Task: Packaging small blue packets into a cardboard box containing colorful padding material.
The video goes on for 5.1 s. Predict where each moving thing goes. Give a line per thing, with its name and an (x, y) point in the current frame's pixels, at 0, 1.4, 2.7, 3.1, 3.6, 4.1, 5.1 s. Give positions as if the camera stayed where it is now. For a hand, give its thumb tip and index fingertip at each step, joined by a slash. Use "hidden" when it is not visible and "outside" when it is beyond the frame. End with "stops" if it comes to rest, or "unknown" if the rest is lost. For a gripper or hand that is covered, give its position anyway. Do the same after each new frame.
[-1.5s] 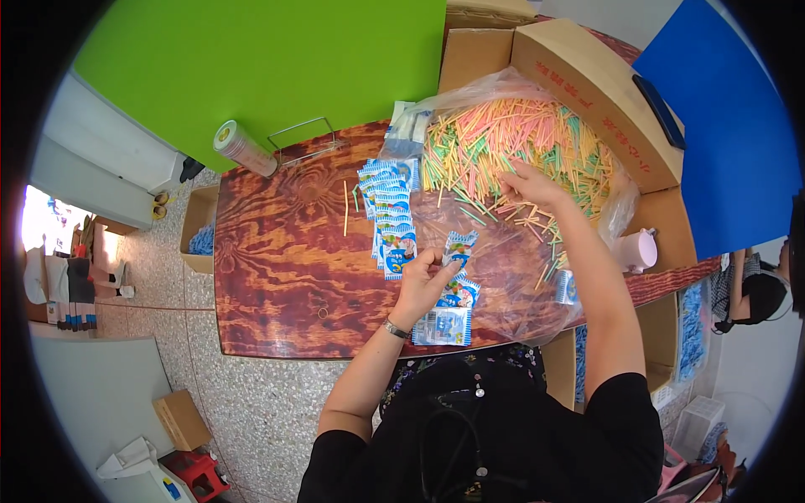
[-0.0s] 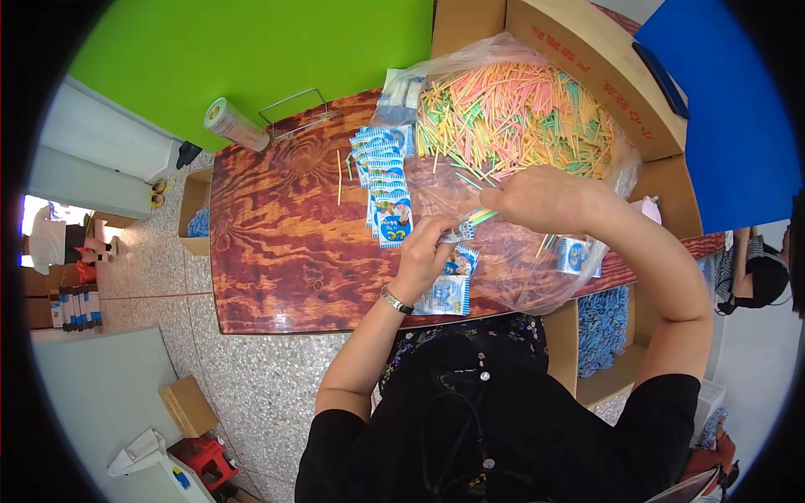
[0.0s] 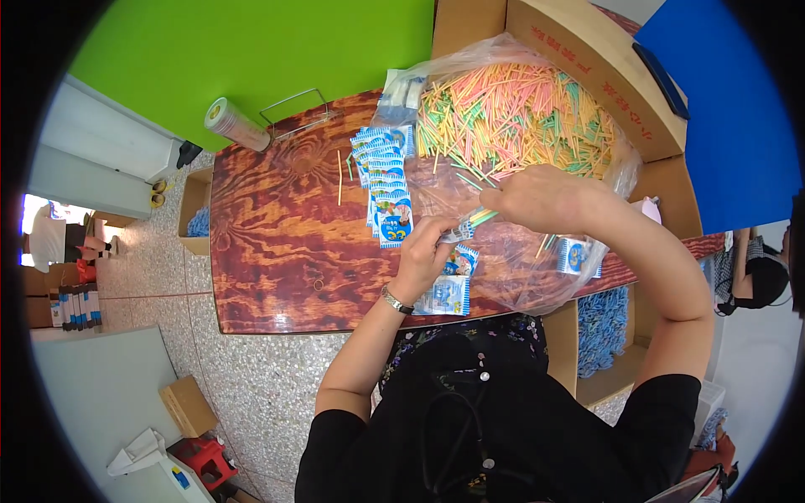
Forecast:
small blue candy packet: (458, 233) (450, 219) (457, 253) (466, 236) (459, 216) (457, 220) (488, 186)
left hand: (453, 237)/(453, 224) (457, 236)/(446, 213) (457, 268)/(447, 221) (459, 244)/(450, 246) (458, 230)/(444, 232) (458, 235)/(446, 234) (483, 182)/(495, 175)
right hand: (509, 213)/(505, 206) (482, 212)/(464, 182) (483, 252)/(478, 243) (479, 234)/(480, 225) (480, 200)/(473, 189) (481, 143)/(488, 136) (496, 207)/(486, 216)

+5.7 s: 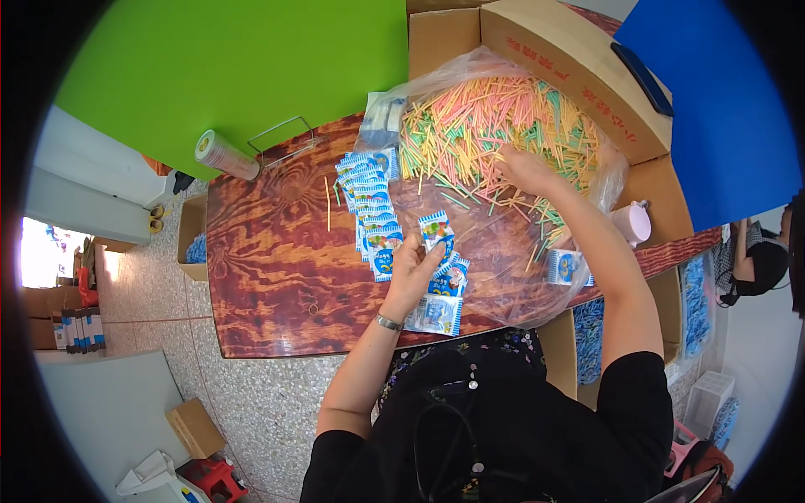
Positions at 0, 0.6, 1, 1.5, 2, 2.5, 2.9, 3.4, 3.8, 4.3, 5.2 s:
small blue candy packet: (438, 236) (440, 234) (434, 235) (452, 251) (447, 253) (449, 253) (449, 239) (416, 239) (401, 252) (391, 266) (391, 246)
small bunch of yellow and pink candy sticks: hidden hidden hidden (512, 200) (492, 216) (472, 241) (457, 231) hidden hidden hidden hidden
left hand: (438, 247)/(439, 238) (446, 248)/(446, 243) (436, 248)/(437, 240) (453, 263)/(447, 254) (447, 264)/(440, 247) (436, 261)/(442, 243) (446, 259)/(438, 236) (416, 260)/(415, 242) (401, 267)/(401, 252) (395, 274)/(367, 246) (398, 251)/(354, 224)
right hand: (495, 169)/(504, 160) (487, 174)/(495, 169) (501, 183)/(497, 190) (512, 226)/(514, 225) (510, 224)/(513, 218) (489, 249)/(496, 235) (481, 241)/(453, 209) (444, 240)/(443, 237) (419, 246)/(420, 238) (406, 245)/(411, 239) (361, 169)/(354, 162)

